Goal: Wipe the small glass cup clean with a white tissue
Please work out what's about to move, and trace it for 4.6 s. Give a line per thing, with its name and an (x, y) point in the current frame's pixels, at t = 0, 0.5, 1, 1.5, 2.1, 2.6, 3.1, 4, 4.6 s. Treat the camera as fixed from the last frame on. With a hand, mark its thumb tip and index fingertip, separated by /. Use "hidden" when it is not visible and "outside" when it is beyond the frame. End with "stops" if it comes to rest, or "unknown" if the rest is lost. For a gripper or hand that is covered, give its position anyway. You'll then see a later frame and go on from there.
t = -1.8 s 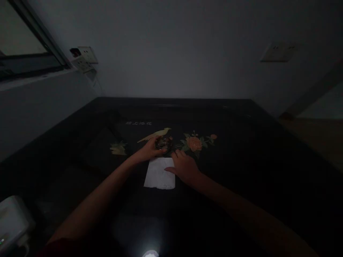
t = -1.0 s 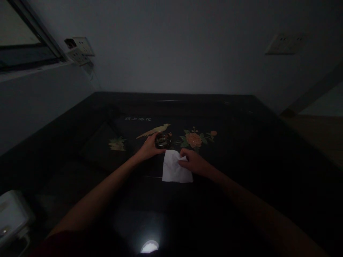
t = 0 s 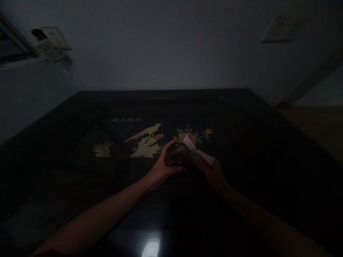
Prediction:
white tissue: (197, 152) (200, 154) (201, 161) (189, 162) (187, 170) (189, 165) (185, 168) stops
left hand: (185, 170)/(175, 142) (185, 169)/(176, 145) (176, 156)/(175, 140) (173, 153)/(176, 146) (179, 159)/(180, 148) (179, 158)/(181, 149) (180, 159)/(180, 149) (177, 155)/(182, 148) (176, 154)/(181, 149)
right hand: (197, 156)/(190, 150) (200, 156)/(194, 150) (198, 164)/(192, 150) (193, 174)/(186, 158) (187, 173)/(175, 163) (188, 170)/(177, 160) (182, 180)/(174, 163) (184, 179)/(177, 161) (186, 174)/(176, 162)

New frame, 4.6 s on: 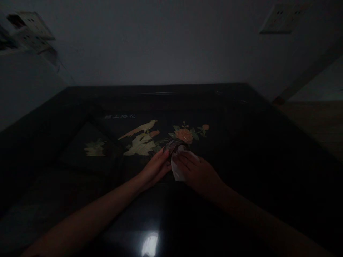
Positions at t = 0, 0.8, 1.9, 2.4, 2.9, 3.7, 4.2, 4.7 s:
right hand: (181, 172)/(171, 159) (174, 183)/(170, 160) (181, 165)/(172, 158) (185, 167)/(171, 158) (180, 175)/(171, 159) (183, 168)/(171, 158) (181, 171)/(172, 155) (184, 169)/(171, 159)

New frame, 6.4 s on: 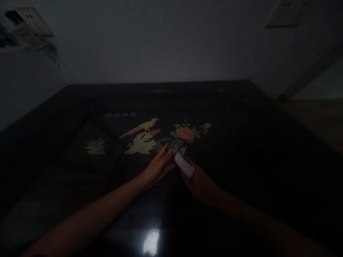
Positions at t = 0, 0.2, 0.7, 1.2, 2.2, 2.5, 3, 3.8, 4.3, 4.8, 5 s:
left hand: (174, 149)/(177, 142) (173, 149)/(177, 143) (173, 150)/(177, 144) (173, 151)/(175, 142) (173, 149)/(176, 142) (172, 150)/(176, 142) (173, 150)/(176, 142) (172, 148)/(178, 142) (172, 150)/(176, 142) (167, 144)/(176, 142) (169, 146)/(178, 141)
right hand: (182, 172)/(175, 157) (185, 169)/(173, 158) (182, 175)/(170, 158) (180, 172)/(173, 155) (178, 178)/(175, 155) (183, 169)/(172, 158) (178, 170)/(171, 158) (186, 167)/(173, 156) (180, 176)/(171, 157) (184, 167)/(173, 154) (179, 174)/(169, 157)

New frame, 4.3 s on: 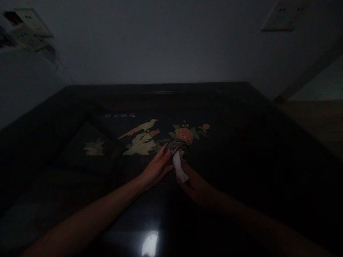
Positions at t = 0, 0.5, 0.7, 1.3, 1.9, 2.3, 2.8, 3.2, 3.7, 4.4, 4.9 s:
white tissue: (180, 166) (182, 160) (179, 161) (180, 161) (189, 169) (189, 169) (184, 158) (185, 160) (180, 159) stops
left hand: (171, 151)/(175, 143) (166, 145)/(175, 143) (169, 147)/(177, 142) (166, 147)/(174, 142) (183, 175)/(182, 154) (173, 162)/(181, 159) (168, 145)/(177, 142) (175, 153)/(177, 141) (169, 151)/(175, 142) (166, 149)/(172, 143) (163, 145)/(173, 142)
right hand: (179, 177)/(170, 157) (183, 168)/(172, 155) (178, 174)/(168, 158) (183, 169)/(170, 157) (189, 176)/(178, 164) (186, 178)/(175, 163) (188, 166)/(176, 156) (184, 167)/(174, 157) (183, 167)/(169, 159) (175, 167)/(167, 156) (182, 164)/(169, 157)

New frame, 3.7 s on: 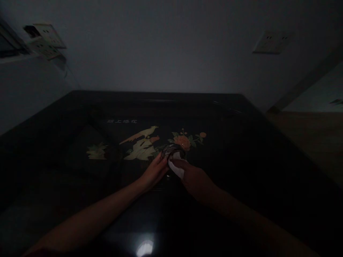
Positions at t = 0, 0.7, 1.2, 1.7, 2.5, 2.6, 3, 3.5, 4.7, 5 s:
white tissue: (177, 166) (176, 165) (175, 165) (178, 165) (174, 172) (177, 168) (177, 168) (173, 170) (171, 172) (173, 173)
left hand: (168, 158)/(173, 150) (165, 156)/(171, 150) (163, 153)/(171, 150) (163, 154)/(173, 151) (163, 156)/(170, 149) (162, 153)/(172, 151) (163, 152)/(174, 151) (167, 158)/(169, 146) (166, 158)/(170, 147) (166, 155)/(172, 148)
right hand: (179, 173)/(167, 165) (173, 173)/(166, 162) (179, 171)/(167, 164) (178, 172)/(168, 165) (179, 175)/(163, 167) (182, 171)/(166, 165) (181, 172)/(168, 165) (172, 182)/(165, 162) (172, 186)/(166, 164) (179, 179)/(166, 165)

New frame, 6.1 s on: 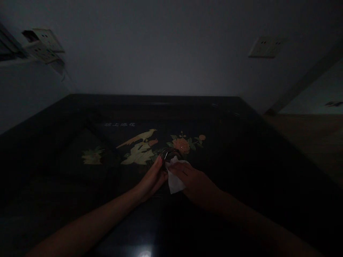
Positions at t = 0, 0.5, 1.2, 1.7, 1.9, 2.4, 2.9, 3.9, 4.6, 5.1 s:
left hand: (163, 157)/(173, 151) (165, 159)/(170, 150) (165, 158)/(171, 154) (164, 159)/(172, 154) (163, 157)/(174, 155) (168, 162)/(171, 150) (165, 161)/(171, 153) (166, 166)/(175, 162) (169, 163)/(175, 158) (167, 162)/(175, 157)
right hand: (180, 183)/(166, 169) (178, 186)/(166, 170) (174, 193)/(164, 170) (183, 182)/(167, 171) (183, 176)/(171, 171) (177, 187)/(166, 169) (180, 186)/(165, 170) (183, 181)/(169, 170) (178, 182)/(168, 169) (178, 182)/(167, 170)

